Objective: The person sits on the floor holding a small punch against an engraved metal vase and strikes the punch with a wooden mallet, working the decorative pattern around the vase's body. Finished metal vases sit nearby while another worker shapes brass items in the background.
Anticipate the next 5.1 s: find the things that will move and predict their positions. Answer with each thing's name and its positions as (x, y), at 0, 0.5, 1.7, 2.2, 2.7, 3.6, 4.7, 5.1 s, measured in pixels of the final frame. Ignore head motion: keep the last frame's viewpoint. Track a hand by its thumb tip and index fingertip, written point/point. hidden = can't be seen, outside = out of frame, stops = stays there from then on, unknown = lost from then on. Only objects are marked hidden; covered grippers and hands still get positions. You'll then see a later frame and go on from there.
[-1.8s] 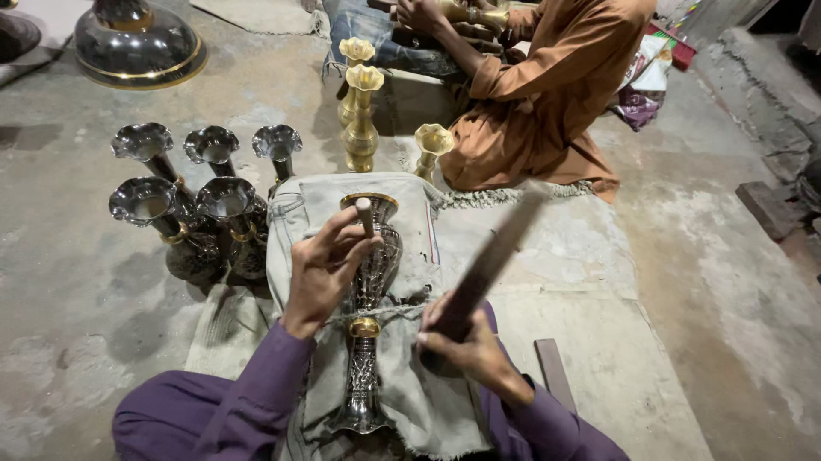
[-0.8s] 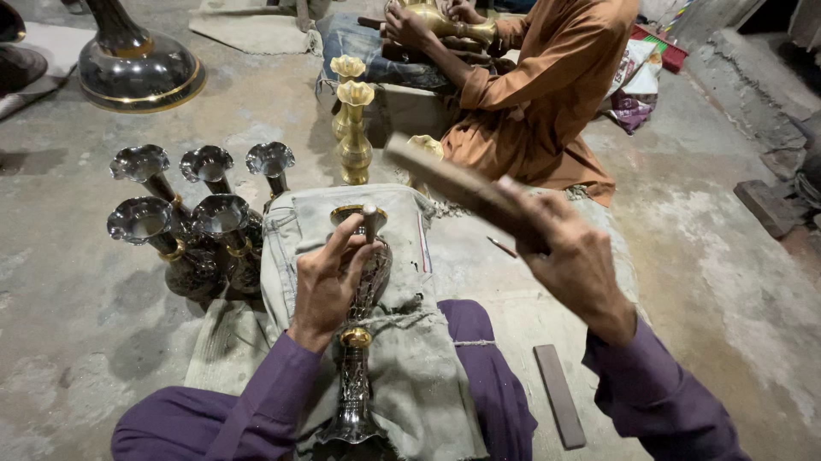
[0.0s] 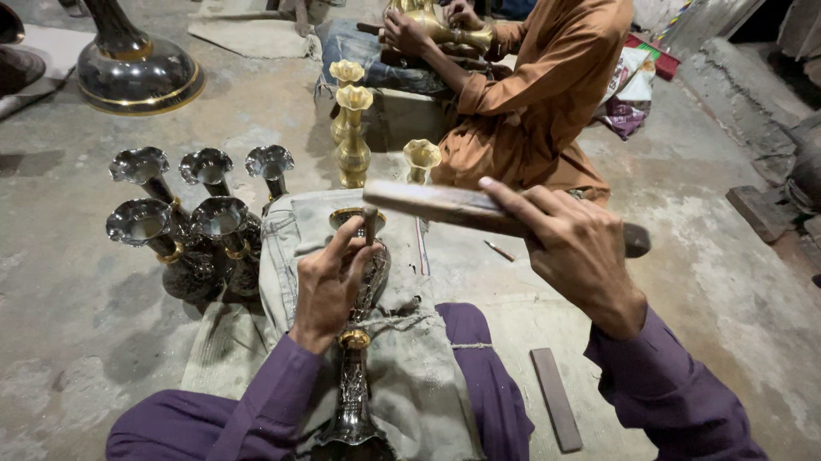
wooden mallet stick: (498, 215) (506, 210) (500, 155) (499, 151) (495, 175) (502, 169) (489, 203) (494, 197)
small metal punch: (369, 227) (373, 227) (379, 226) (382, 225) (384, 225) (388, 224) (378, 232) (380, 231)
right hand: (530, 223)/(489, 181) (519, 229)/(489, 187) (515, 214)/(513, 162) (517, 206)/(513, 161) (523, 212)/(515, 167) (521, 230)/(510, 185) (529, 233)/(502, 182) (535, 228)/(519, 172)

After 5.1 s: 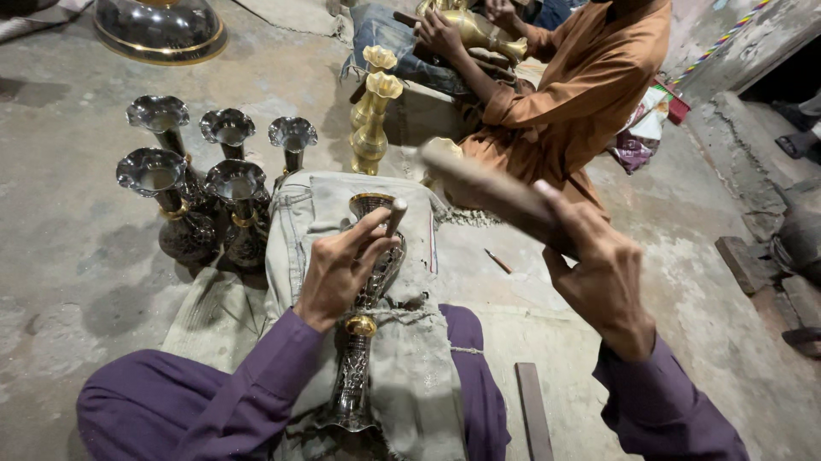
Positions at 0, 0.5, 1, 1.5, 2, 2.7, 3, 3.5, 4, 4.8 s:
wooden mallet stick: (516, 205) (513, 220) (513, 213) (515, 206) (510, 206) (568, 149) (521, 181) (518, 206) (521, 215) (506, 156)
right hand: (549, 242)/(546, 184) (539, 238)/(518, 191) (544, 231)/(526, 182) (546, 229)/(530, 176) (543, 227)/(522, 178) (537, 214)/(549, 178) (556, 216)/(549, 167) (551, 221)/(527, 181) (554, 232)/(522, 190) (535, 217)/(524, 171)

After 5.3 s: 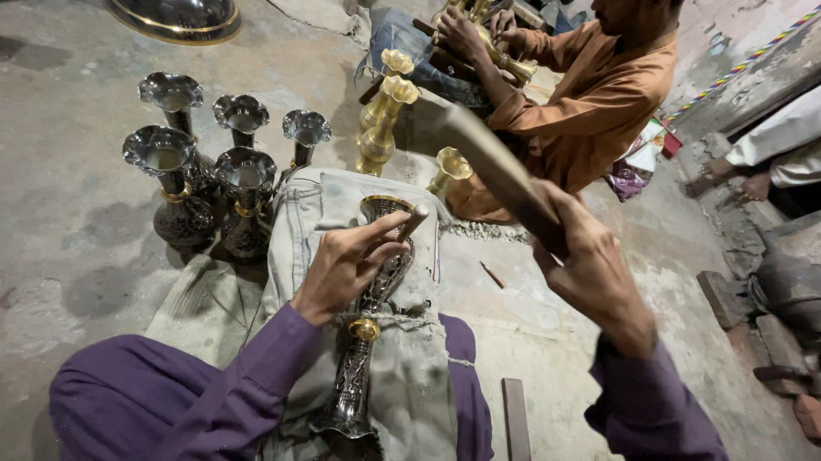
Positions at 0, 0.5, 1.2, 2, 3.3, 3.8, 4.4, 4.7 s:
wooden mallet stick: (513, 183) (502, 165) (487, 203) (470, 217) (427, 228) (327, 430) (305, 432) (509, 360)
small metal punch: (410, 225) (405, 220) (397, 227) (392, 231) (313, 234) (310, 310) (306, 290) (342, 221)
left hand: (399, 248)/(407, 214) (397, 245)/(404, 211) (390, 249)/(395, 213) (387, 249)/(389, 217) (333, 227)/(329, 209) (328, 338)/(315, 302) (316, 309)/(307, 274) (346, 252)/(347, 214)
right hand: (536, 235)/(538, 178) (527, 236)/(516, 175) (526, 225)/(511, 182) (506, 227)/(483, 197) (481, 264)/(467, 232) (360, 443)/(352, 410) (373, 442)/(366, 417) (419, 373)/(443, 366)

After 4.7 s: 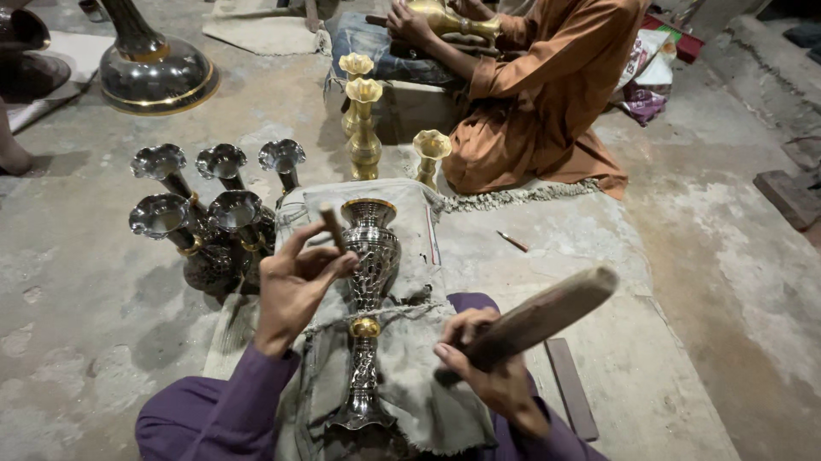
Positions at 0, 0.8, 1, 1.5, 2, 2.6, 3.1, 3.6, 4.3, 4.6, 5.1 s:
wooden mallet stick: (529, 324) (474, 222) (441, 243) (441, 237) (426, 204) (418, 225) (445, 184) (459, 171) (441, 228) (419, 220) (436, 192)
small metal punch: (336, 233) (385, 246) (384, 248) (386, 243) (388, 242) (386, 244) (388, 233) (391, 242) stops
left hand: (347, 260)/(339, 225) (377, 262)/(380, 229) (377, 262)/(379, 229) (380, 260)/(382, 234) stops
right hand: (443, 356)/(466, 344) (483, 304)/(502, 263) (495, 281)/(502, 243) (484, 267)/(484, 227) (487, 263)/(487, 227) (498, 269)/(485, 230) (489, 252)/(490, 219) (492, 247)/(496, 212) (493, 252)/(486, 208) (501, 254)/(479, 209) (498, 247)/(483, 200)

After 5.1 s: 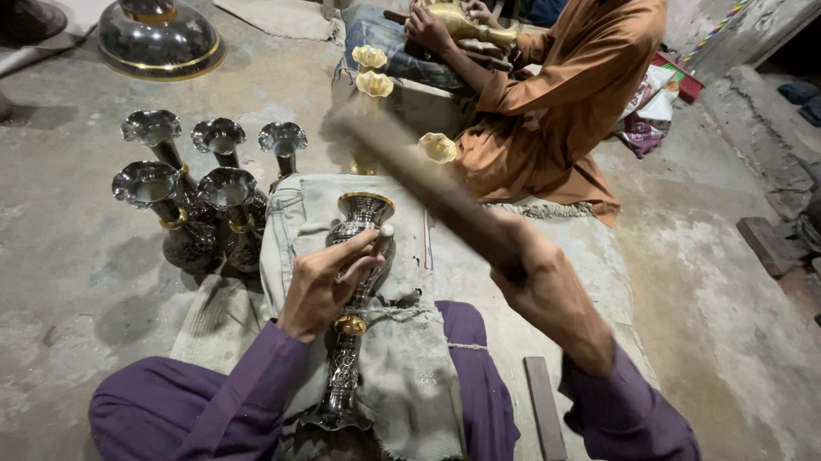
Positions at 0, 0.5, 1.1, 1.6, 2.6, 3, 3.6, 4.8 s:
wooden mallet stick: (436, 195) (428, 197) (459, 178) (407, 204) (451, 204) (538, 233) (461, 198) (477, 213)
small metal punch: (382, 241) (381, 243) (379, 242) (381, 241) (379, 238) (349, 221) (385, 235) (389, 234)
left hand: (374, 259)/(376, 227) (375, 260)/(377, 230) (371, 262)/(373, 231) (374, 261)/(377, 231) (371, 264)/(373, 231) (354, 243)/(353, 213) (377, 254)/(384, 220) (380, 251)/(388, 220)
right hand: (492, 257)/(484, 209) (499, 254)/(493, 209) (498, 250)/(497, 213) (492, 254)/(481, 213) (462, 246)/(459, 213) (440, 315)/(454, 302) (475, 279)/(491, 243) (499, 243)/(501, 192)

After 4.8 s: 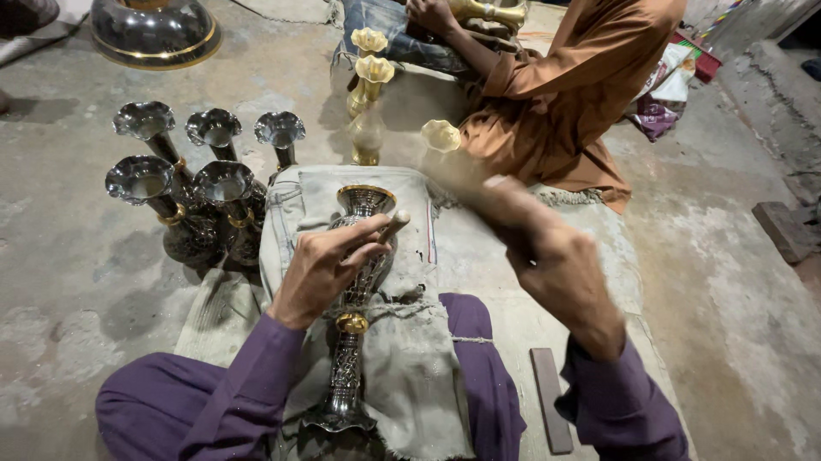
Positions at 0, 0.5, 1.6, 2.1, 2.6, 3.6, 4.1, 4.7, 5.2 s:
wooden mallet stick: (481, 205) (506, 167) (475, 215) (479, 224) (499, 191) (502, 210) (514, 216) (504, 291) (457, 180)
right hand: (504, 236)/(506, 183) (511, 242)/(512, 194) (506, 229)/(492, 185) (518, 243)/(500, 200) (520, 234)/(518, 187) (532, 247)/(527, 202) (527, 260)/(521, 214) (415, 344)/(419, 323) (489, 244)/(506, 191)

